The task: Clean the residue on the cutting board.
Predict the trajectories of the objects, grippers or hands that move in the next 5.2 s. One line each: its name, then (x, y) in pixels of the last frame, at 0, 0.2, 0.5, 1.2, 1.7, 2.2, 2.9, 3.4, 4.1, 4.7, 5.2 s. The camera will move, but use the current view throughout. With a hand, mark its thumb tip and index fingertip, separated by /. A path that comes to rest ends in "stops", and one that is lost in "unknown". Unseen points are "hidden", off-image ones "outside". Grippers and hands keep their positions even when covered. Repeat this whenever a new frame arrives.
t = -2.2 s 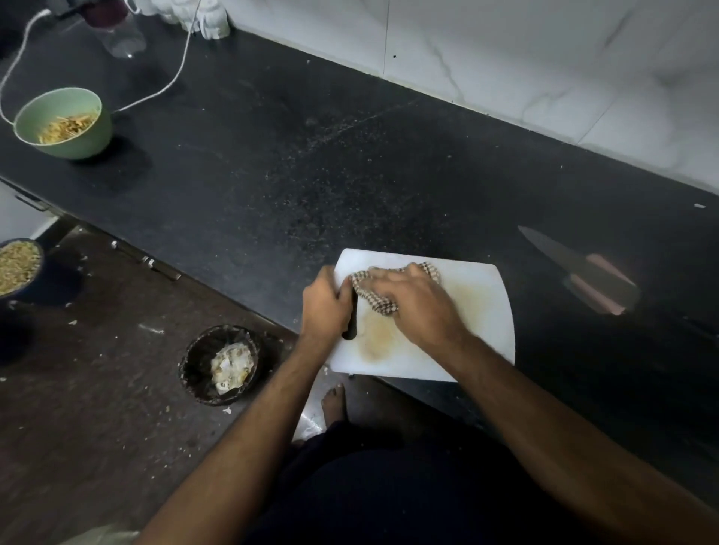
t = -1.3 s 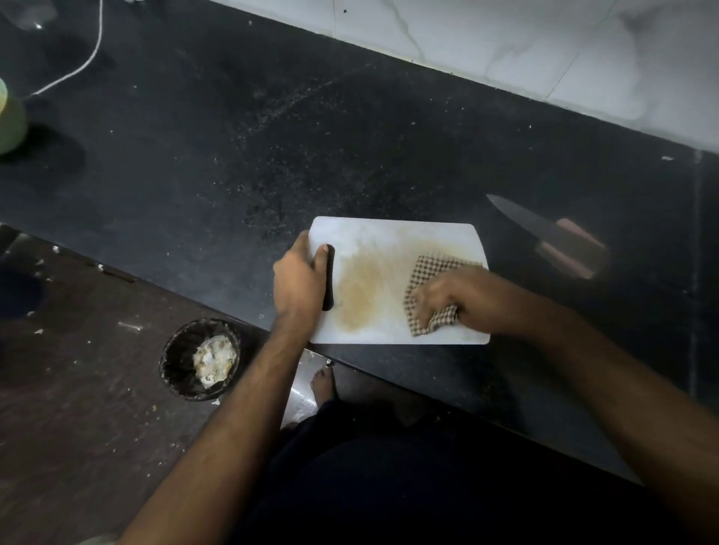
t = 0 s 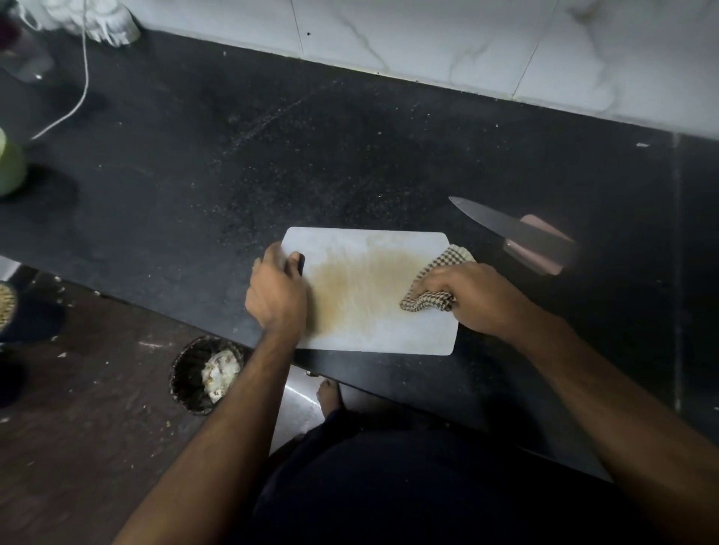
white plastic cutting board: (368, 291) (365, 292) (364, 285) (363, 285) (365, 286) (371, 286) (367, 279) (360, 259) (381, 245) (361, 169) (454, 54)
checkered cloth: (436, 281) (375, 273) (392, 310) (409, 265) (370, 245) (388, 297) (504, 325) (479, 323) (484, 335) stops
left hand: (289, 255)/(278, 246) (290, 256)/(281, 253) (287, 256)/(281, 250) (289, 256)/(280, 246) (289, 256)/(281, 246) (285, 259)/(275, 243) (287, 253)/(283, 247) (292, 215)/(271, 196) (363, 167)/(335, 127) (415, 70)/(402, 32) outside
right hand: (465, 297)/(410, 287) (402, 282)/(354, 271) (402, 338)/(375, 347) (428, 294)/(381, 279) (403, 257)/(358, 244) (418, 319)/(360, 332) (525, 352)/(475, 349) (487, 375)/(452, 318) (425, 238)/(437, 162) (436, 140)/(434, 116) (527, 28)/(529, 11)

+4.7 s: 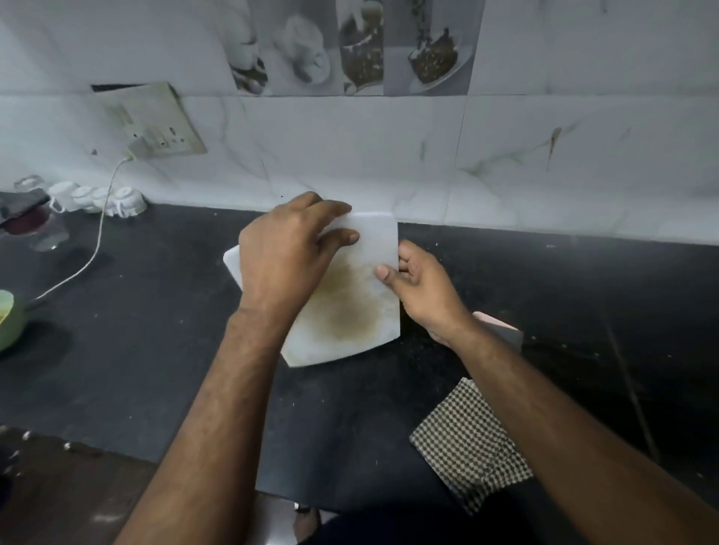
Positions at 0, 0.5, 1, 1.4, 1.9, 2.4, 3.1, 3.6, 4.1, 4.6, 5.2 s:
white plastic cutting board: (328, 292) (385, 199) (429, 190) (435, 189) (435, 182) (434, 193) stops
checkered cloth: (470, 443) (470, 443) (470, 443) (470, 443) (470, 443) (470, 443) (470, 443) (458, 432) (481, 435) (567, 424) (493, 436)
left hand: (351, 228)/(340, 208) (350, 175)/(320, 147) (411, 170)/(393, 153) (419, 185)/(397, 162) (420, 175)/(395, 158) (425, 199)/(397, 171) (442, 323)/(427, 285) (441, 429)/(412, 409) (477, 409)/(484, 417) (504, 392)/(501, 383) (423, 391)/(424, 384)
right hand: (379, 267)/(375, 251) (429, 190)/(427, 181) (470, 170)/(471, 159) (476, 170)/(481, 158) (474, 163)/(481, 160) (482, 177)/(508, 159) (454, 346)/(469, 312) (479, 509)/(467, 426) (505, 473)/(499, 424) (585, 453)/(598, 411) (508, 411)/(509, 401)

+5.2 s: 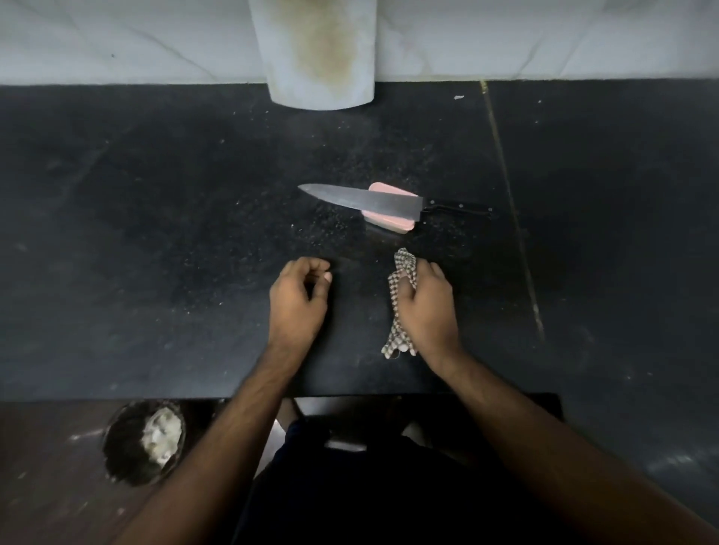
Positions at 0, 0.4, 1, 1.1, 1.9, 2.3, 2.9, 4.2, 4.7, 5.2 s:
checkered cloth: (402, 303) (334, 311) (425, 361) (385, 360) (357, 277) (335, 250) (209, 317) (272, 354) (137, 393) (242, 273)
left hand: (323, 276)/(324, 270) (264, 289)/(265, 283) (331, 285)/(336, 282) (313, 287)/(317, 283) (249, 285)/(254, 278) (223, 291)/(228, 284) (55, 378)/(61, 364) (113, 406)/(159, 361) (70, 416)/(73, 402) (190, 270)/(212, 267)
right hand: (406, 279)/(409, 270) (315, 283)/(318, 267) (420, 341)/(423, 321) (383, 338)/(388, 323) (326, 273)/(331, 233) (295, 240)/(297, 206) (164, 333)/(128, 307) (234, 379)/(209, 343) (95, 369)/(88, 376) (231, 283)/(229, 233)

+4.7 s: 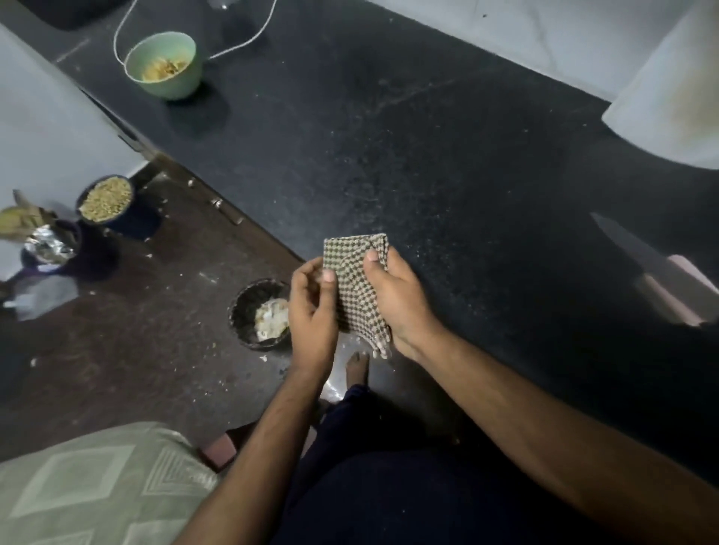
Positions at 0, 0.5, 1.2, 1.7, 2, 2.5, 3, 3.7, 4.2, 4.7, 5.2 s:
white plastic cutting board: (677, 99) (677, 99) (677, 99) (677, 99) (677, 99) (677, 99) (677, 99) (677, 99) (677, 99) (718, 71) outside
checkered cloth: (357, 287) (501, 249) (551, 244) (562, 219) (563, 215) (538, 218) (542, 224) (548, 229) stops
left hand: (329, 273)/(330, 264) (474, 226)/(488, 234) (530, 223)/(543, 214) (542, 189)/(557, 180) (539, 174)/(543, 160) (510, 199)/(524, 178) (513, 200)/(530, 193) (599, 139)/(602, 119) (693, 97)/(692, 68) outside outside
right hand: (369, 254)/(357, 255) (502, 258)/(532, 217) (536, 264)/(536, 222) (519, 239)/(540, 202) (517, 224)/(543, 193) (522, 252)/(552, 212) (506, 248)/(551, 224) (604, 196)/(644, 175) (687, 150)/outside outside outside

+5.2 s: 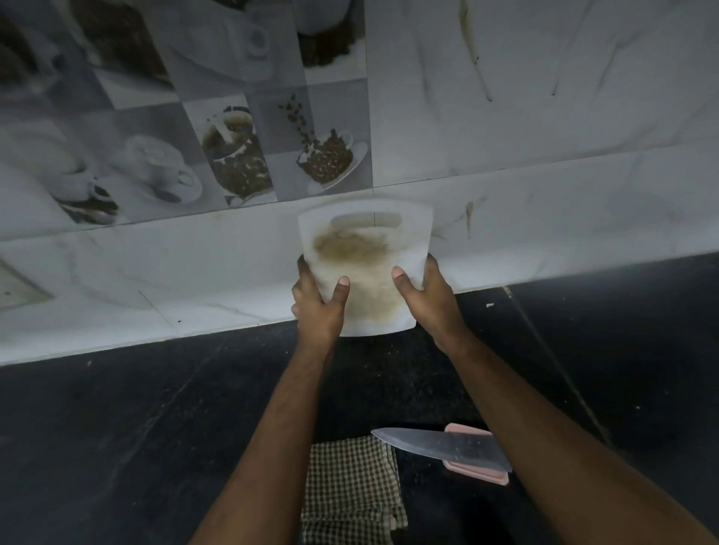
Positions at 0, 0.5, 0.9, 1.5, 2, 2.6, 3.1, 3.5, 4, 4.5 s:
white plastic cutting board: (367, 270) (341, 329) (344, 489) outside outside outside outside stops
chef's knife with black handle: (480, 451) (480, 451) (480, 451) (480, 451) (480, 451) (480, 451) (480, 451) (480, 453) (467, 512) outside
left hand: (345, 275)/(302, 255) (276, 269)/(282, 246) (314, 372)/(335, 365) (444, 538)/(445, 518) outside/(463, 518) outside/(476, 515) (474, 471)/(474, 408) (444, 466)/(446, 422) (425, 520)/(424, 490) outside
right hand: (396, 269)/(410, 252) (431, 351)/(404, 347) (494, 441)/(483, 434) outside outside outside/(560, 539) (539, 474)/(535, 419) (545, 469)/(509, 426) (540, 511)/(495, 474) outside

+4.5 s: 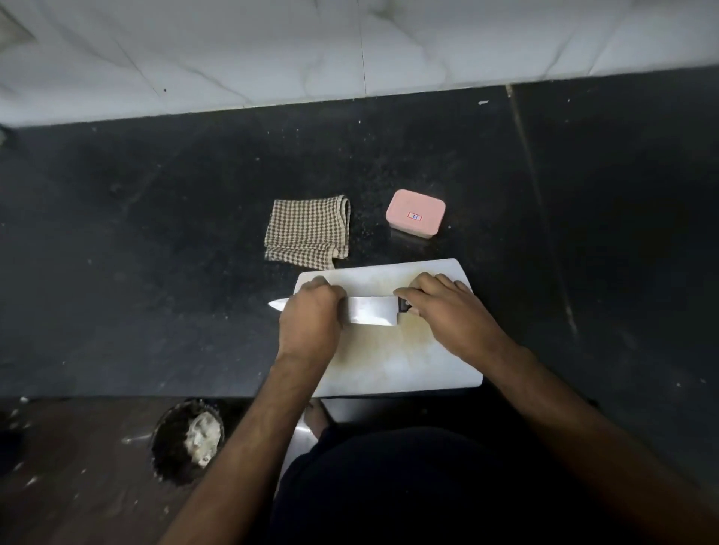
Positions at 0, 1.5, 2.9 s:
checkered cloth: (308, 230) (310, 231) (347, 227)
chef's knife with black handle: (373, 309) (392, 315) (392, 315)
left hand: (331, 314)/(340, 302) (316, 254)/(291, 218) (349, 255)/(345, 227)
right hand: (415, 310)/(399, 291) (378, 237)/(374, 214) (435, 253)/(416, 226)

